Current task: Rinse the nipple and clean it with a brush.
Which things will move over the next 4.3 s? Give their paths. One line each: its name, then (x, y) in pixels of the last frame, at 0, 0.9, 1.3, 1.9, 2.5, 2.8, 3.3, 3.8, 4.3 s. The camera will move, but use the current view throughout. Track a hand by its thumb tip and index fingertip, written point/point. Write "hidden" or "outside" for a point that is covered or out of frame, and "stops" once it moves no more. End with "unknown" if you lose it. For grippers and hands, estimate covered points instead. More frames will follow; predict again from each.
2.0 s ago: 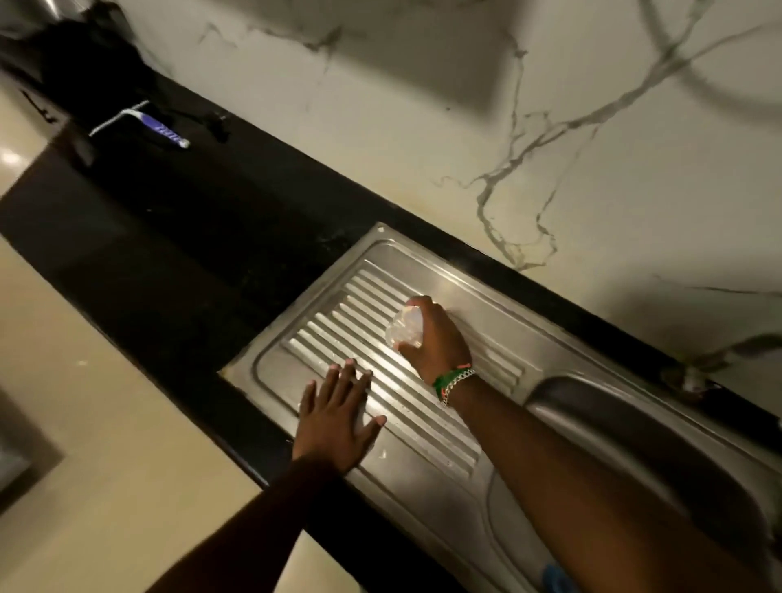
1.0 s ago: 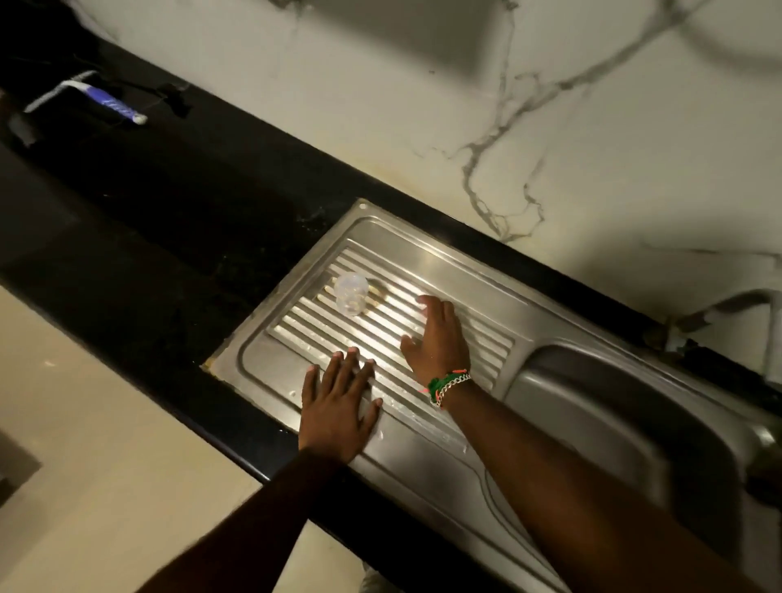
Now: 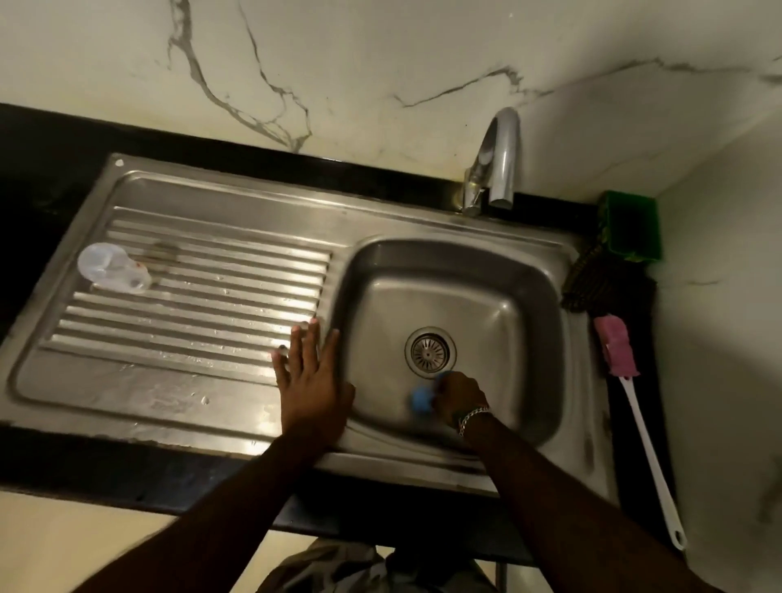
bottle nipple with blue ring: (423, 399) (469, 251) (473, 244) (470, 245) (480, 244) (475, 241) (475, 242) (480, 243) (473, 242)
left hand: (347, 385)/(331, 334) (483, 268)/(471, 236) (483, 261)/(482, 228) (484, 260)/(469, 210) (486, 251)/(481, 227) (465, 223)/(488, 238) (465, 222)/(496, 236) (472, 222)/(500, 231) (466, 220)/(487, 233)
right hand: (432, 399)/(436, 391) (485, 217)/(472, 213) (469, 217)/(474, 217) (492, 258)/(480, 238) (509, 276)/(487, 233) (493, 264)/(481, 231) (494, 282)/(479, 231) (489, 273)/(483, 228) (482, 279)/(474, 231)

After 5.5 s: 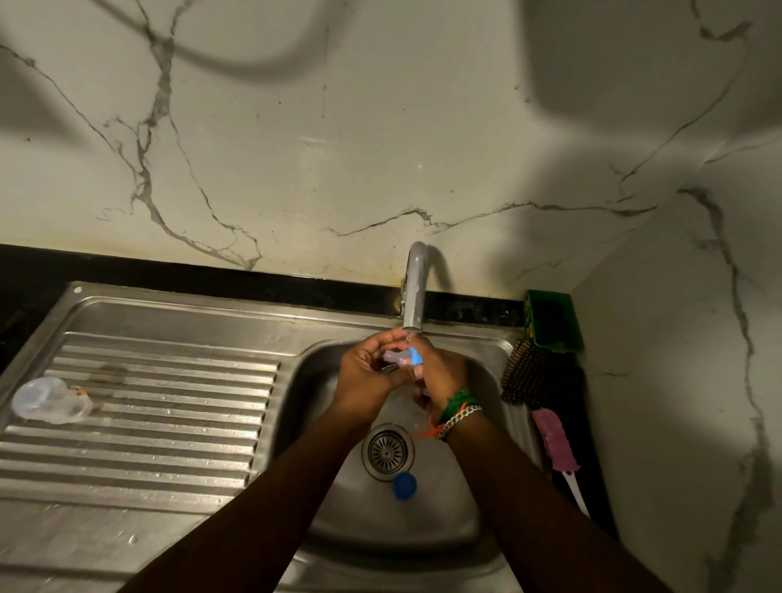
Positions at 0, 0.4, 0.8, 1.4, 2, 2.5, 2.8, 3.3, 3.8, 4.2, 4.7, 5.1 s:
bottle nipple with blue ring: (409, 357) (394, 340) (401, 343) (410, 347) (419, 345) (400, 343) (397, 344) (407, 351) (406, 350) (403, 352) (425, 389) (410, 387)
pink sponge brush with white handle: (557, 445) (557, 445) (557, 445) (557, 445) (557, 445) (557, 445) (557, 445) (557, 445) (557, 445) (557, 445) (563, 452) (539, 453)
left hand: (415, 370)/(405, 336) (388, 328)/(402, 338) (392, 329)/(413, 341) (422, 363)/(406, 327) (407, 347)/(412, 339) (394, 328)/(417, 349) (392, 331)/(418, 355) (401, 338)/(427, 364) (402, 336)/(424, 362) (410, 360)/(400, 346) (428, 377)/(424, 389) (415, 379)/(410, 383)
right hand: (410, 335)/(401, 349) (413, 363)/(399, 343) (411, 367)/(403, 345) (420, 333)/(399, 346) (421, 329)/(404, 349) (409, 368)/(402, 345) (410, 368)/(406, 344) (417, 363)/(415, 348) (404, 313)/(398, 300) (425, 323)/(417, 307) (538, 450)/(547, 425) (521, 415)/(511, 393)

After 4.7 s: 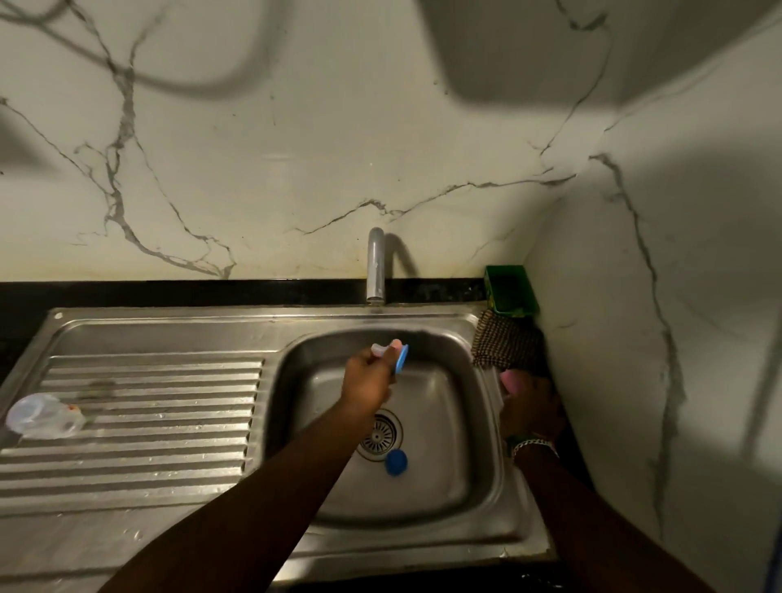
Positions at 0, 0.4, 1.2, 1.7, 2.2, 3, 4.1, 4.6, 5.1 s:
bottle nipple with blue ring: (396, 356) (380, 352) (368, 339) (368, 336) (371, 337) (368, 326) (365, 323) (373, 328) (365, 340)
pink sponge brush with white handle: (513, 383) (475, 365) (370, 373) (348, 371) (383, 386) (376, 395) (383, 402) (398, 393) hidden
left hand: (397, 344)/(396, 357) (383, 343)/(381, 350) (363, 329)/(384, 340) (359, 323)/(375, 333) (363, 323)/(379, 334) (362, 312)/(378, 324) (360, 333)/(367, 313) (365, 330)/(382, 306) (394, 338)/(377, 315)
right hand: (508, 403)/(514, 380) (483, 367)/(473, 350) (383, 350)/(372, 345) (378, 339)/(375, 328) (389, 341)/(375, 336) (385, 346)/(373, 339) (392, 340)/(381, 320) (409, 335)/(388, 322) (391, 334)/(401, 309)

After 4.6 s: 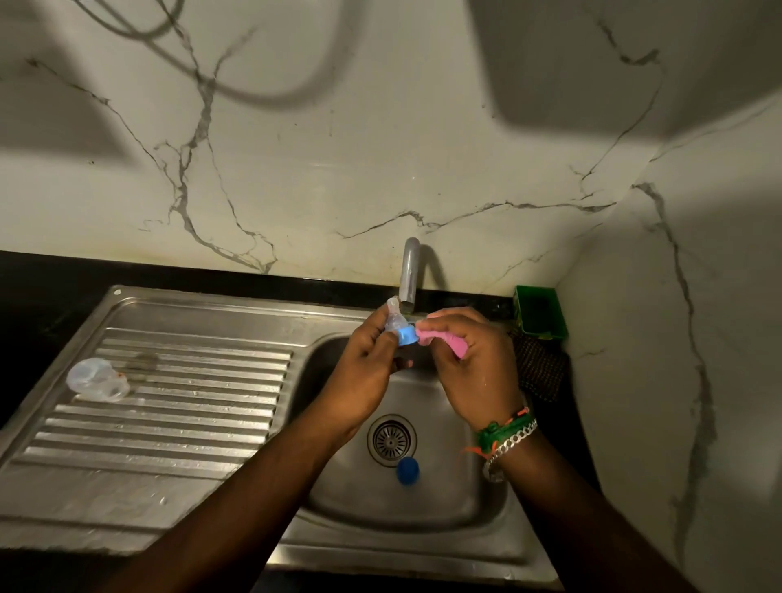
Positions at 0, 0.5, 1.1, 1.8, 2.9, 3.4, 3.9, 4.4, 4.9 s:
bottle nipple with blue ring: (403, 329) (394, 339) (401, 333) (421, 354) (400, 367) (416, 361) (414, 352) (416, 348) (427, 349)
pink sponge brush with white handle: (447, 341) (442, 342) (445, 339) (452, 330) (422, 363) (456, 362) (454, 365) (456, 366) (461, 360)
left hand: (395, 330)/(414, 309) (423, 340)/(408, 318) (390, 327)/(411, 319) (410, 339)/(430, 323) (381, 336)/(427, 354) (383, 333)/(427, 353) (398, 330)/(425, 345) (421, 335)/(427, 348) (429, 334)/(436, 353)
right hand: (436, 340)/(418, 325) (421, 335)/(432, 313) (423, 337)/(425, 320) (431, 332)/(427, 318) (419, 380)/(410, 363) (438, 363)/(432, 343) (434, 366)/(432, 347) (435, 368)/(434, 351) (437, 357)/(437, 355)

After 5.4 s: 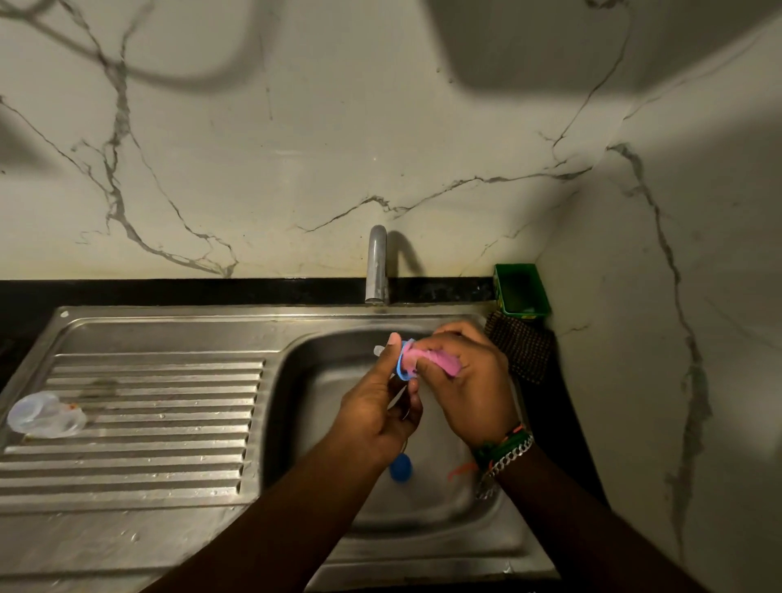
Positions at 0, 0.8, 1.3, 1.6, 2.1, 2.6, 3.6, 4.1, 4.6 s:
bottle nipple with blue ring: (402, 359) (394, 353) (381, 339) (380, 332) (380, 325) (374, 327) (384, 327) (395, 335) (368, 334)
pink sponge brush with white handle: (435, 362) (518, 376) (523, 384) (529, 395) stops
left hand: (405, 337)/(418, 354) (384, 334)/(410, 360) (374, 324)/(402, 346) (373, 318)/(401, 338) (375, 314)/(403, 334) (370, 315)/(392, 334) (381, 324)/(384, 317) (388, 329)/(389, 330) (360, 325)/(378, 332)
right hand: (419, 356)/(413, 346) (516, 375)/(512, 384) (521, 401)/(525, 379) (431, 329)/(423, 299) (415, 301)/(400, 273) (376, 331)/(375, 326) (385, 314)/(372, 319) (399, 315)/(386, 323) (374, 352)/(366, 334)

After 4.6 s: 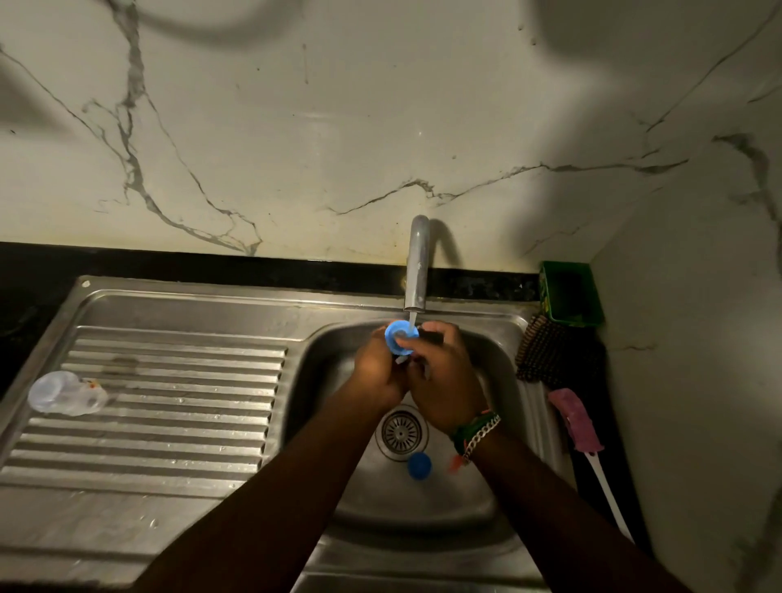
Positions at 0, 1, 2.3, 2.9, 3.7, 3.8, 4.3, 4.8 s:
bottle nipple with blue ring: (401, 337) (405, 330) (400, 334) (418, 336) (410, 324) (404, 323) (400, 327) (410, 330)
left hand: (392, 327)/(411, 335) (395, 319)/(412, 326) (396, 332)/(403, 321) (402, 328)/(417, 321) (407, 330)/(410, 321) (404, 329)/(408, 323) (404, 322)/(408, 328) (393, 321)/(414, 334)
right hand: (407, 360)/(399, 337) (408, 360)/(397, 334) (403, 327)/(410, 321) (418, 321)/(418, 325) (425, 321)/(420, 320) (416, 325)/(414, 321) (417, 330)/(417, 327) (398, 336)/(409, 322)

